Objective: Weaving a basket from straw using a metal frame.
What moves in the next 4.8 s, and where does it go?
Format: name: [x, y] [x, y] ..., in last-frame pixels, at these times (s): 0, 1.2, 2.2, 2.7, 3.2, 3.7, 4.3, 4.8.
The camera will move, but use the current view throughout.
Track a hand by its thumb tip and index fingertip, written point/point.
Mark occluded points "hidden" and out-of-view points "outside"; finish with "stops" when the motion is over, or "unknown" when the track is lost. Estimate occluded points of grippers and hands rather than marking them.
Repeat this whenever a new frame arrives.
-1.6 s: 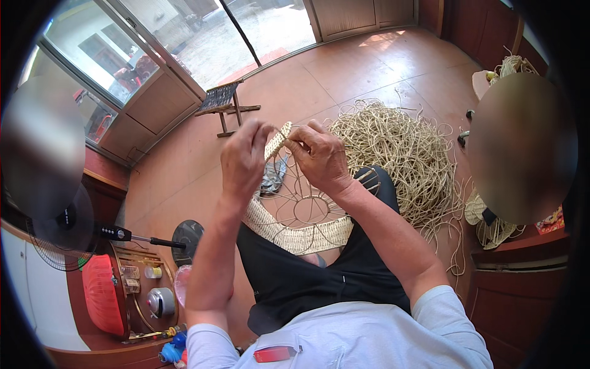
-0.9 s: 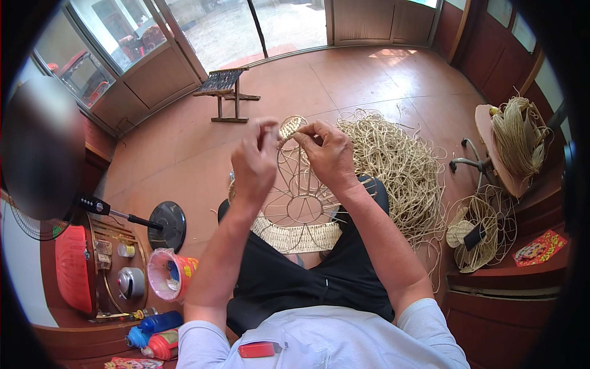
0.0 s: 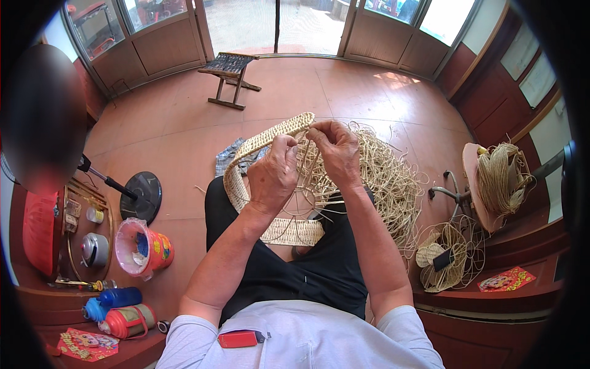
long straw weaving strand: [302, 135] [172, 178] [322, 135] [307, 144] [306, 151] [276, 172] [199, 188] [152, 160]
left hand: [294, 149]/[290, 141] [60, 200]/[57, 198] [294, 136]/[292, 132] [290, 143]/[290, 135] [301, 152]/[295, 153] [246, 201]/[246, 213] [113, 247]/[123, 248] [27, 195]/[33, 198]
right hand: [310, 131]/[311, 129] [303, 124]/[306, 123] [312, 125]/[305, 128] [300, 136]/[295, 142] [300, 149]/[301, 155] [335, 146]/[327, 127] [305, 134]/[310, 130] [309, 124]/[316, 124]

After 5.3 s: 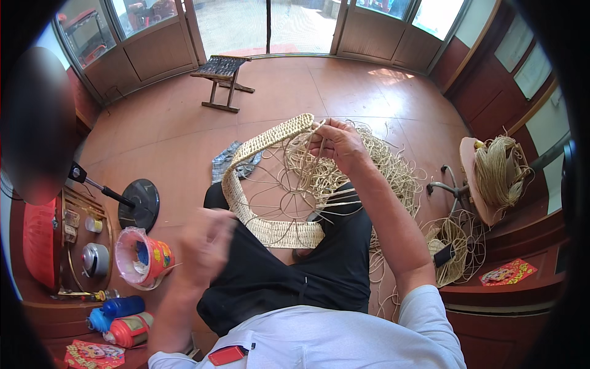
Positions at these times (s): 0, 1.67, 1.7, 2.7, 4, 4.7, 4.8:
long straw weaving strand: [267, 152] [311, 170] [310, 172] [257, 132] [338, 124] [298, 156] [296, 156]
left hand: [222, 221]/[225, 215] [311, 190]/[300, 194] [309, 197]/[297, 201] [126, 205]/[127, 203] [311, 153]/[305, 154] [296, 178]/[290, 179] [294, 181]/[287, 181]
right hand: [316, 121]/[315, 128] [313, 145]/[316, 133] [313, 143]/[316, 133] [314, 127]/[312, 131] [364, 141]/[363, 143] [287, 219]/[292, 196] [288, 218]/[293, 192]

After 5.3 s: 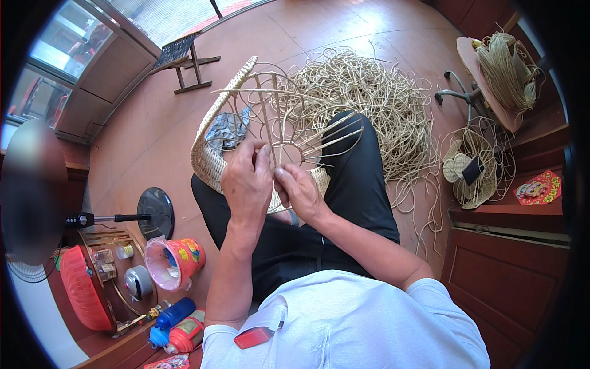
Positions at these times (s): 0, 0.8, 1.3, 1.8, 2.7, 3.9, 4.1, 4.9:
wire basket frame with woven straw rim: [277, 140] [267, 143] [266, 140] [263, 141] [266, 141] [264, 143] [262, 143] [267, 141]
long straw weaving strand: [275, 148] [301, 209] [281, 163] [197, 230] [362, 206] [252, 178] [161, 207] [355, 225]
left hand: [266, 148]/[261, 148] [279, 169]/[279, 163] [279, 180]/[281, 175] [150, 310]/[179, 309] [267, 244]/[295, 251] [230, 212]/[244, 216] [84, 275]/[103, 295] [289, 165]/[279, 148]
right hand: [279, 170]/[271, 180] [295, 162]/[286, 153] [287, 154]/[274, 144] [274, 146]/[276, 142] [281, 141]/[270, 137] [280, 146]/[278, 137] [275, 141]/[281, 135] [282, 143]/[277, 135]

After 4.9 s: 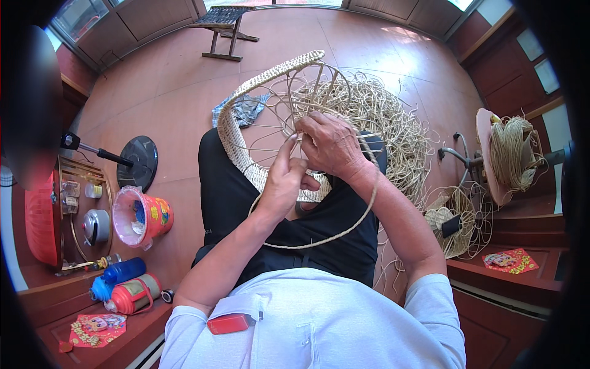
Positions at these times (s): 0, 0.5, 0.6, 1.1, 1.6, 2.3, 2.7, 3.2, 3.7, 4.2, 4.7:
long straw weaving strand: [341, 235] [312, 220] [298, 235] [118, 102] [231, 135] [238, 131] [226, 148] [238, 132] [236, 140] [239, 133] [246, 144]
left hand: [301, 159]/[294, 141] [275, 157]/[276, 180] [245, 157]/[251, 179] unknown
right hand: [303, 137]/[302, 128] [298, 141]/[301, 129] [294, 139]/[301, 129] [291, 130]/[301, 129] [294, 127]/[302, 127] [294, 127]/[299, 123] [292, 127]/[299, 125] [294, 127]/[300, 121] [294, 128]/[301, 119] [302, 131]/[301, 121] [305, 136]/[300, 121]

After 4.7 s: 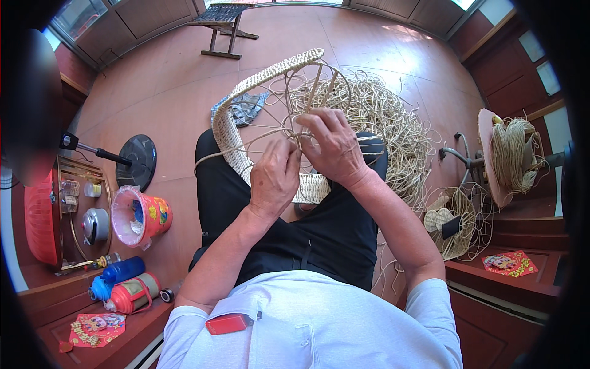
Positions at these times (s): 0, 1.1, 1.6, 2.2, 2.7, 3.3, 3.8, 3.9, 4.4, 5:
wire basket frame with woven straw rim: [289, 129] [300, 93] [290, 110] [297, 123] [303, 123] [318, 119] [312, 117] stops
long straw weaving strand: [244, 145] [143, 118] [206, 69] [240, 30] [274, 72] [318, 134] [180, 62] [210, 21] [286, 70] [191, 96]
left hand: [299, 154]/[292, 153] [57, 160]/[64, 159] [219, 126]/[210, 122] [221, 108]/[215, 103] [314, 140]/[310, 106] [296, 140]/[300, 128] [78, 38]/[72, 31] [137, 42]/[128, 22] [311, 132]/[303, 95] [53, 73]/[51, 60]
right hand: [305, 137]/[300, 122] [305, 97]/[309, 93] [308, 100]/[313, 96] [318, 134]/[321, 126] [328, 135]/[326, 123] [329, 124]/[338, 113] [321, 115]/[326, 115] [322, 114]/[326, 115] [324, 127]/[324, 118] [316, 119]/[325, 121]

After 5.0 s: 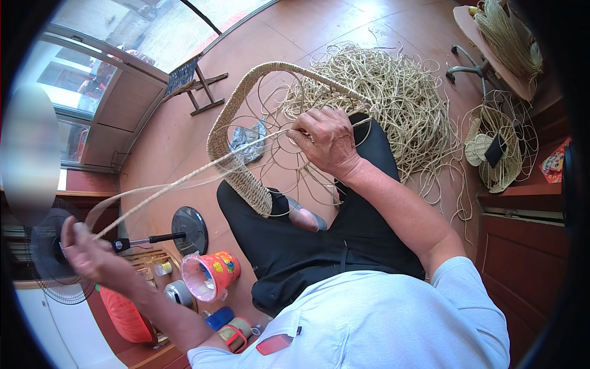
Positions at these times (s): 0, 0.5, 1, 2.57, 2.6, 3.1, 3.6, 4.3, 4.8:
wire basket frame with woven straw rim: [281, 137] [279, 133] [279, 135] [287, 136] [287, 135] [290, 142] [277, 145] [283, 158] [278, 169]
long straw weaving strand: [180, 181] [209, 182] [284, 149] [277, 101] [278, 101] [284, 97] [281, 103] [277, 107] [280, 126]
left hand: [76, 227]/[69, 219] [274, 169]/[253, 140] [282, 157]/[270, 139] [270, 94]/[264, 94] [269, 86]/[263, 86] [270, 60]/[262, 62] [267, 67]/[257, 71] [257, 69]/[252, 71] [264, 88]/[255, 90]
right hand: [288, 135]/[298, 131] [289, 129]/[294, 127] [302, 135]/[297, 129] [295, 137]/[301, 133] [295, 137]/[302, 134] [300, 137]/[306, 134] [326, 90]/[329, 84] [306, 80]/[304, 72] [286, 98]/[286, 88]

